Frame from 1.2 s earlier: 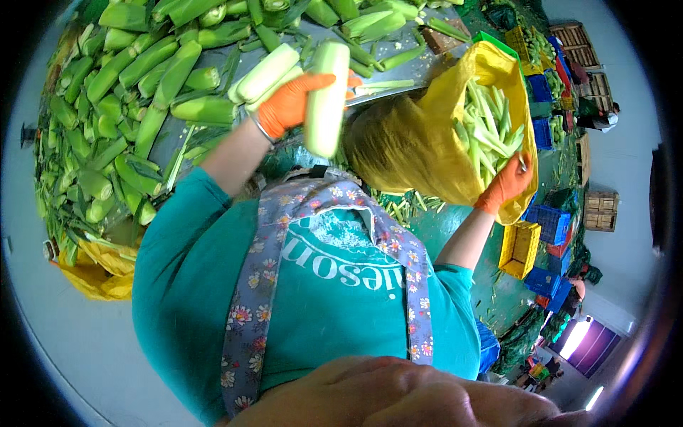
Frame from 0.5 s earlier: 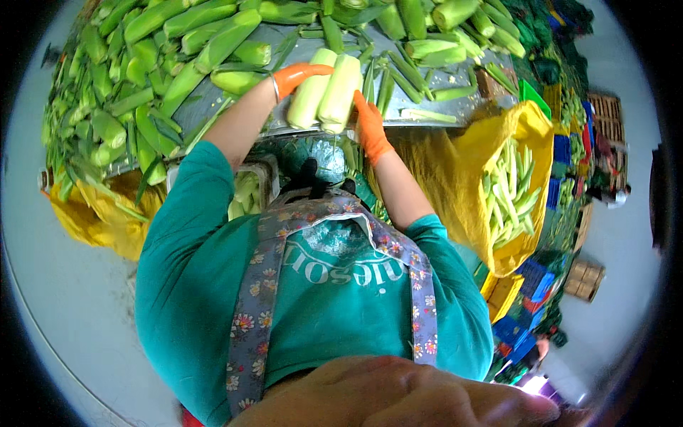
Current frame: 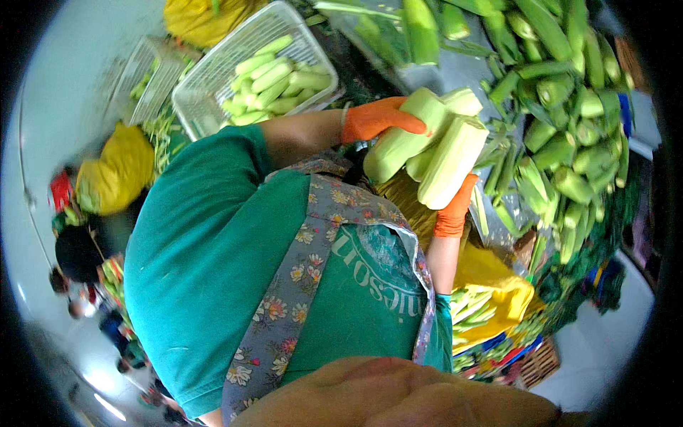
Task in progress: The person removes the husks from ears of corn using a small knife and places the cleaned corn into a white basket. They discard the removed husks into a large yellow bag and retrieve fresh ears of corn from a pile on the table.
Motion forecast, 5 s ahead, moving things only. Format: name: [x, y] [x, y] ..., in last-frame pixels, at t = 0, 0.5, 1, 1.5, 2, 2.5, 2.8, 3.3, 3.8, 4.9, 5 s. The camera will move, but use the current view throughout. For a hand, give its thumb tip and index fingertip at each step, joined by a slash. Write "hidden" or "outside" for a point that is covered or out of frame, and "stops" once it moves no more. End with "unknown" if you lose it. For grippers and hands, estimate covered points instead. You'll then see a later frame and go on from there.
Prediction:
bunch of pale husked corn ears: [429, 144] [312, 122] [300, 78] [302, 85] [302, 85] hidden hidden hidden hidden hidden hidden
small knife: hidden hidden hidden [277, 47] [315, 94] [381, 150] [426, 174] [553, 191] [528, 234] [507, 312] [494, 336]
green ear of corn in husk: hidden hidden hidden hidden hidden outside outside [517, 165] [492, 175] [492, 216] [510, 169]
left hand: [421, 131]/[437, 124] [268, 113]/[287, 110] [250, 69]/[263, 63] [298, 62]/[315, 69] [274, 59]/[285, 62] outside [478, 7]/outside [522, 170]/[559, 130] [467, 189]/[491, 188] [526, 194]/[511, 216] [536, 151]/[527, 176]
right hand: [472, 168]/[453, 147] [309, 100]/[309, 104] [261, 49]/[276, 51] [287, 50]/[290, 41] [322, 107]/[328, 95] [376, 167]/[384, 157] [414, 182]/[418, 173] [514, 168]/[536, 159] [513, 206]/[535, 203] [494, 291]/[488, 289] [482, 315]/[473, 314]

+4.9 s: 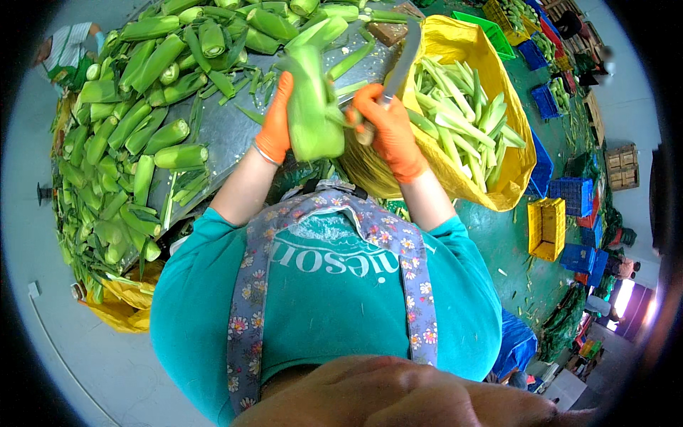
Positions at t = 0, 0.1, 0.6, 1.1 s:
small knife: [399, 73] [444, 80] [377, 79] [330, 99]
green ear of corn in husk: [312, 105] [270, 91] [318, 110] [313, 104]
left hand: [278, 77]/[315, 80] [245, 73]/[279, 69] [321, 129]/[314, 92] [330, 129]/[323, 83]
right hand: [366, 100]/[368, 106] [412, 104]/[413, 114] [351, 99]/[348, 85] [341, 117]/[338, 99]

